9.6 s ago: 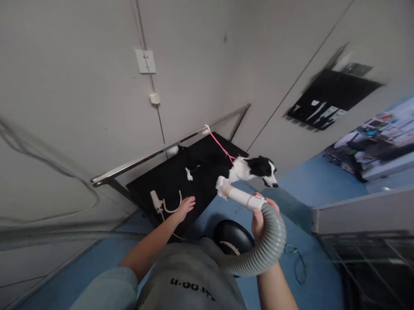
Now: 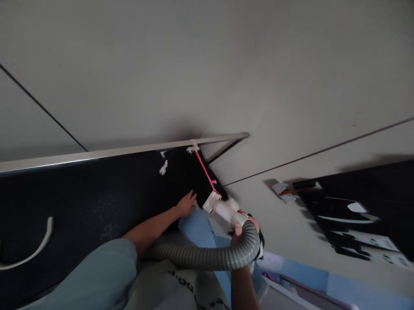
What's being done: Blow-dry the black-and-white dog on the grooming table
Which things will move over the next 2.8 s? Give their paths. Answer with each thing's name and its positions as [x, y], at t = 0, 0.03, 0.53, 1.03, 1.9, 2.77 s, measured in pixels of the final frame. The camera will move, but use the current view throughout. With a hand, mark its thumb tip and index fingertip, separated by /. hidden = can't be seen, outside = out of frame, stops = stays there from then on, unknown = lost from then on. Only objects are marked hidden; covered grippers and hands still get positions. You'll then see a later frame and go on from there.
grey dryer hose with white nozzle: [230, 214] [230, 212] [201, 187] [180, 163] [211, 202] [234, 224]
left hand: [193, 206]/[196, 195] [191, 206]/[193, 196] [119, 194]/[126, 196] [39, 129]/[43, 134] [14, 134]/[21, 128] unknown
right hand: [236, 224]/[246, 219] [235, 223]/[245, 217] [198, 197]/[205, 189] [174, 166]/[180, 156] [206, 212]/[218, 207] [231, 238]/[243, 226]

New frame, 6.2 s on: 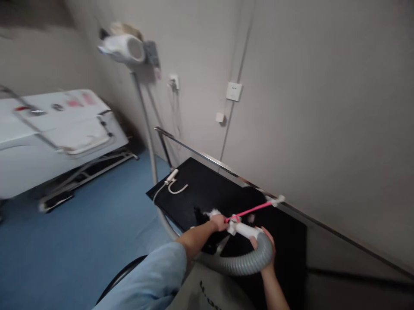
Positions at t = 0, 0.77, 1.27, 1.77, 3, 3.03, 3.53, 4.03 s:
grey dryer hose with white nozzle: [250, 232] [247, 203] [234, 197] hidden [199, 237] [200, 235] [184, 252] [171, 254]
black-and-white dog: [226, 215] [208, 194] [194, 197] [187, 199] [173, 195] [173, 195] [175, 199] [172, 199]
pink grooming leash: [251, 210] [227, 200] [214, 197] [209, 197] [200, 188] stops
left hand: [226, 226]/[224, 227] [210, 204]/[208, 209] [197, 205]/[199, 204] [194, 205]/[196, 206] [194, 226]/[192, 228] [193, 228]/[191, 232] [168, 211]/[166, 201] [169, 199]/[166, 199]
right hand: [253, 232]/[263, 228] [243, 206]/[252, 200] [233, 202]/[237, 193] unknown

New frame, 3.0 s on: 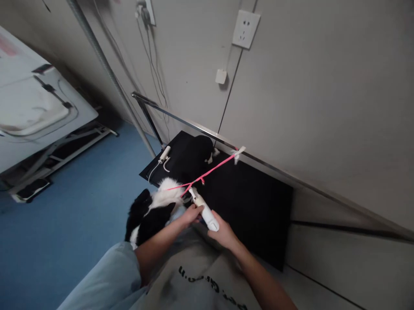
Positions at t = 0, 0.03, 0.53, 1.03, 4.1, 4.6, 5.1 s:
grey dryer hose with white nozzle: [208, 215] [208, 213] [195, 229] [183, 234] [139, 243] [148, 243] [173, 238]
black-and-white dog: [175, 179] [175, 179] [176, 181] [174, 182] [171, 182] [184, 183] [198, 185]
left hand: [201, 206]/[200, 208] [201, 208]/[199, 212] [172, 194]/[167, 184] [171, 183]/[167, 182] [158, 198]/[160, 200] unknown
right hand: [210, 233]/[210, 210] [211, 233]/[211, 211] [202, 249]/[199, 227] [185, 251]/[185, 232] [126, 259]/[147, 247] [133, 253]/[152, 251] [164, 255]/[181, 249]

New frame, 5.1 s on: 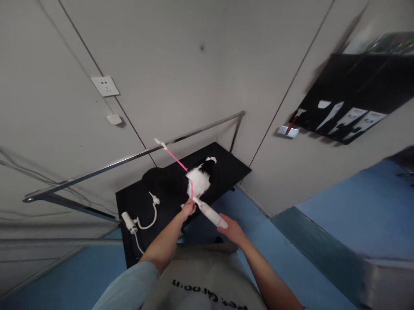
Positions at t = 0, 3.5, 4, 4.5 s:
grey dryer hose with white nozzle: [212, 215] [189, 179] [181, 167] [155, 168]
black-and-white dog: [184, 183] [182, 172] stops
left hand: [196, 199]/[196, 203] [184, 172]/[189, 176] [173, 211]/[176, 215] [139, 205]/[142, 205]
right hand: [220, 225]/[221, 211] [198, 184]/[189, 176] [182, 173]/[184, 163] [155, 171]/[157, 163]

